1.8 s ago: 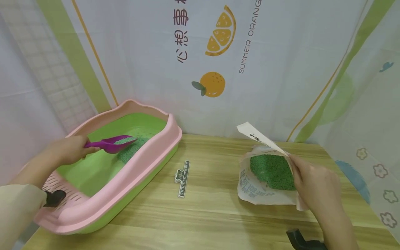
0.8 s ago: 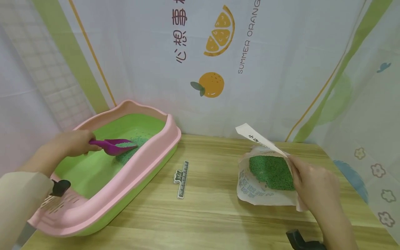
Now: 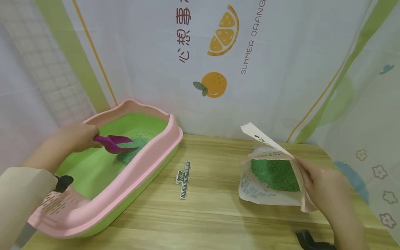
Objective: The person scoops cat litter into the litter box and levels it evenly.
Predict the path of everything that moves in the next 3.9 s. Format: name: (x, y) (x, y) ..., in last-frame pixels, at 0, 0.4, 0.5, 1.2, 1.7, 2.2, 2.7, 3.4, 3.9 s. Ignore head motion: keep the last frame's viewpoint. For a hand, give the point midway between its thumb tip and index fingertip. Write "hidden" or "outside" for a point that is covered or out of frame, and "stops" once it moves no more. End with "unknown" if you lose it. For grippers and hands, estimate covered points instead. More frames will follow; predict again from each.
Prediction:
purple plastic scoop: (109, 143) (108, 141) (108, 141) (106, 140) (101, 141) (122, 141) (132, 145) (130, 155) (132, 150)
left hand: (93, 147) (91, 143) (90, 142) (89, 139) (76, 143) (99, 152) (113, 155) (118, 166) (123, 160)
right hand: (294, 162) (296, 160) (296, 160) (294, 162) (294, 162) (291, 164) (289, 163) (287, 164) (285, 166)

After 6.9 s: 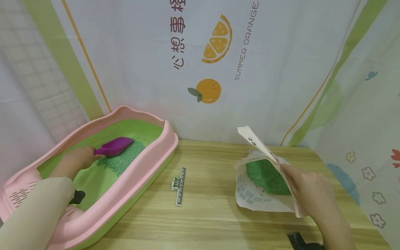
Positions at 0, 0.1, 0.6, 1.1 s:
purple plastic scoop: (108, 149) (110, 149) (119, 152) (127, 161)

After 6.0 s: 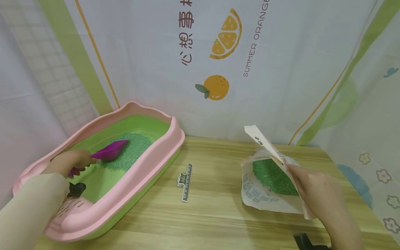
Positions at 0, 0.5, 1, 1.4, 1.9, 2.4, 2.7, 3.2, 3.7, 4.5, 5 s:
purple plastic scoop: hidden hidden (119, 164) (121, 172) (108, 182) (125, 164) (126, 154) (123, 145) (128, 143) (181, 172) (199, 171)

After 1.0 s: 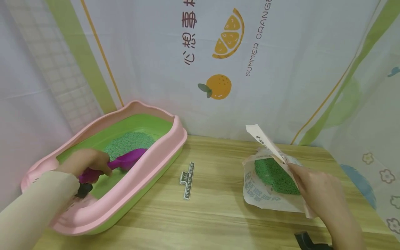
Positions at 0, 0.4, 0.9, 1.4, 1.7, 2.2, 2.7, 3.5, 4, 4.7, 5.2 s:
purple plastic scoop: (123, 161) (125, 169) (112, 179) (128, 161) (129, 151) (127, 143) (132, 141) (184, 169) (201, 168) (207, 168) (209, 168)
cat-shaped sealing clip: (188, 181) (188, 181) (188, 181) (188, 181) (188, 181) (188, 181) (188, 181) (188, 181) (188, 181) (188, 181) (194, 171)
left hand: (103, 176) (113, 182) (118, 187) (118, 175) (114, 167) (109, 159) (113, 160) (165, 188) (186, 186) (195, 182) (198, 187)

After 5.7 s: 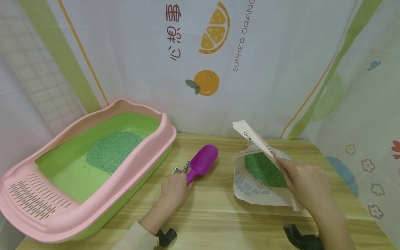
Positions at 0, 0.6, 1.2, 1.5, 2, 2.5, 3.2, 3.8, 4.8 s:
pale pink cat litter bag: (264, 172) (264, 171) (263, 174) (262, 175) (265, 175) (268, 176) (268, 180) (266, 180) (272, 176)
left hand: (186, 187) (187, 189) (190, 177) (210, 166) (228, 158) (231, 159) (229, 162) (225, 158) (229, 154)
right hand: (275, 166) (274, 165) (271, 167) (268, 168) (273, 178) (296, 213) (294, 210) (295, 216) (306, 209)

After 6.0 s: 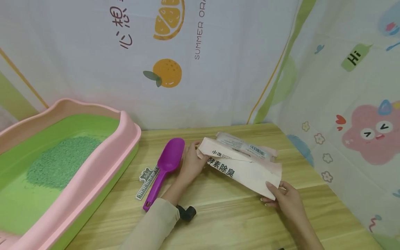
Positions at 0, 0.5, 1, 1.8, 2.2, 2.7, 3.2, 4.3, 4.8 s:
cat-shaped sealing clip: (148, 182) (148, 182) (148, 182) (150, 181) (148, 180) (145, 170) (164, 164) (218, 188) (227, 187)
left hand: (201, 149) (183, 157) (148, 166) (145, 176) (142, 172) (141, 168) (155, 162) (208, 190) (218, 190)

